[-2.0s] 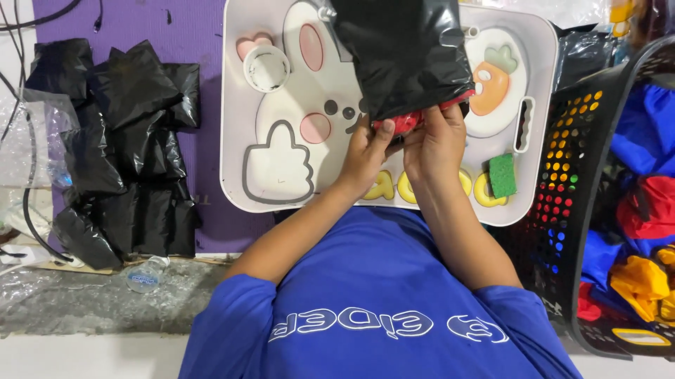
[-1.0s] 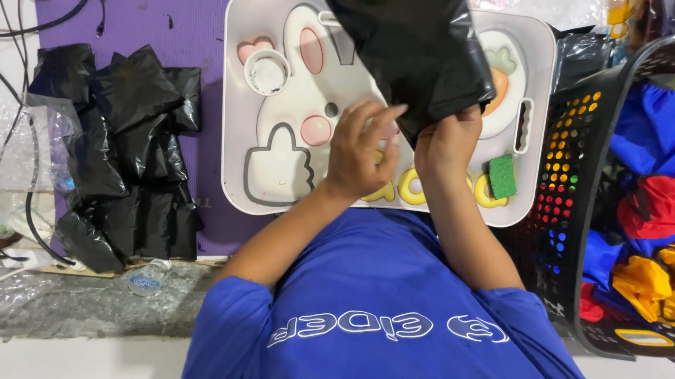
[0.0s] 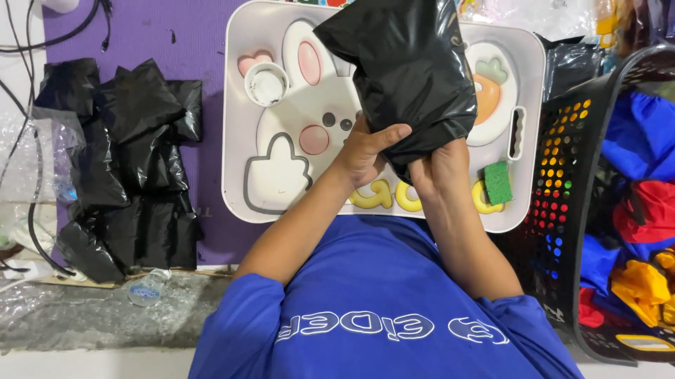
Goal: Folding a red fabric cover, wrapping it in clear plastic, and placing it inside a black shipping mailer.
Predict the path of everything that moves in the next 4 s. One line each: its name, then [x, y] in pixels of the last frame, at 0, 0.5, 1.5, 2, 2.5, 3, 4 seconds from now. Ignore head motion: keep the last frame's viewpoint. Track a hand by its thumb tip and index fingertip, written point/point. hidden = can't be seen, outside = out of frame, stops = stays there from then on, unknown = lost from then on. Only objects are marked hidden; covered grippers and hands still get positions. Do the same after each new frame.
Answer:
black plastic shipping mailer: [409, 72] [403, 72] [390, 74] [381, 61] [370, 87] [388, 87] [400, 127]
left hand: [411, 129]/[407, 100] [416, 134]/[413, 118] [380, 103]/[372, 92] [392, 113]/[399, 107] [424, 163]/[437, 97] [375, 107]/[352, 80] [367, 138]/[361, 114]
right hand: [432, 116]/[442, 104] [426, 117]/[435, 102] [402, 119]/[408, 99] [392, 106]/[395, 84] [382, 137]/[382, 115] [377, 134]/[375, 110] [411, 144]/[408, 117]

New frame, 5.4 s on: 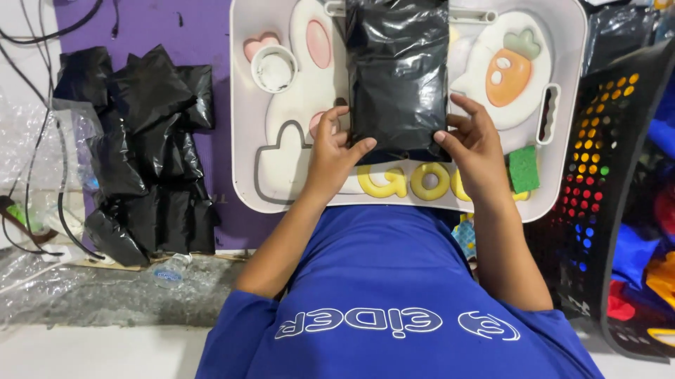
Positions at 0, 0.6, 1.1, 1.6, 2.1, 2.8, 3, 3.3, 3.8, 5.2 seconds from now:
black plastic shipping mailer: [398, 80] [402, 79] [400, 74] [407, 72] [402, 67] [403, 72] [402, 70] [402, 69] [403, 73] [411, 61]
left hand: [374, 140]/[346, 107] [413, 144]/[411, 98] [411, 144]/[406, 96] [405, 131]/[410, 87] [400, 116]/[400, 71] [400, 117]/[397, 72] [400, 116]/[397, 72] [400, 113]/[397, 69] [398, 116]/[396, 73] [377, 71]/[362, 75]
right hand: [435, 135]/[454, 95] [394, 151]/[407, 107] [396, 148]/[403, 104] [410, 139]/[421, 93] [404, 120]/[416, 75] [403, 121]/[412, 78] [403, 120]/[412, 78] [405, 119]/[412, 77] [389, 171]/[403, 107] [441, 84]/[450, 73]

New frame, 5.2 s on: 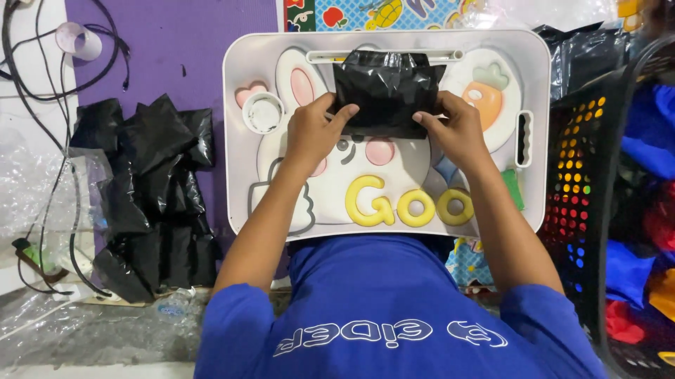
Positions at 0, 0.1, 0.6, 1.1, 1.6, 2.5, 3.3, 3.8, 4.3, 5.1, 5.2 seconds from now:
black plastic shipping mailer: [387, 97] [386, 98] [385, 96] [383, 97] [391, 94] [384, 93] [203, 114] hidden hidden hidden hidden
left hand: [354, 108]/[342, 112] [355, 100]/[342, 105] [359, 90]/[337, 91] [372, 98]/[368, 61] [383, 100]/[383, 62] [360, 90]/[339, 94] [183, 130]/[151, 123] [85, 166]/[85, 175] [111, 148]/[102, 141] [361, 91]/[368, 79] [415, 99]/[427, 88]
right hand: [418, 114]/[425, 105] [415, 109]/[422, 100] [419, 105]/[430, 99] [394, 111]/[402, 72] [384, 112]/[397, 69] [388, 108]/[400, 69] [375, 163]/[377, 127] [366, 161]/[372, 129] [461, 169]/[466, 156] [503, 198]/[523, 183] [506, 197]/[523, 182]

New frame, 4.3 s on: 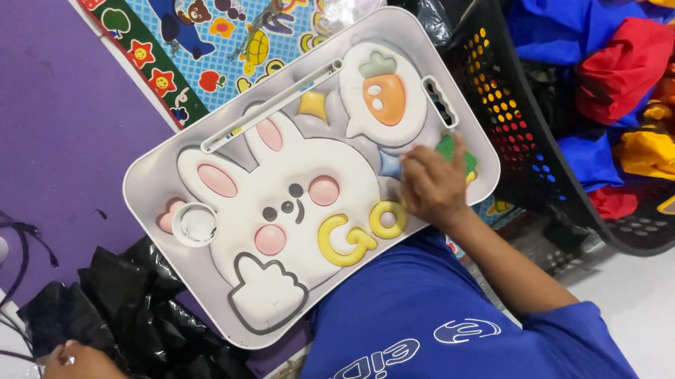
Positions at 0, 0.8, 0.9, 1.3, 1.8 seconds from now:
green sponge: [456, 155] [465, 160] [466, 160] [469, 160] [473, 165]
left hand: [76, 342]/[62, 343] [272, 163]/[270, 149] [324, 138]/[328, 124] [359, 139]/[362, 128] [353, 142]/[359, 130]
right hand: [404, 174]/[400, 160] [456, 170]/[464, 147] [457, 168]/[463, 147] [456, 182]/[454, 162] outside

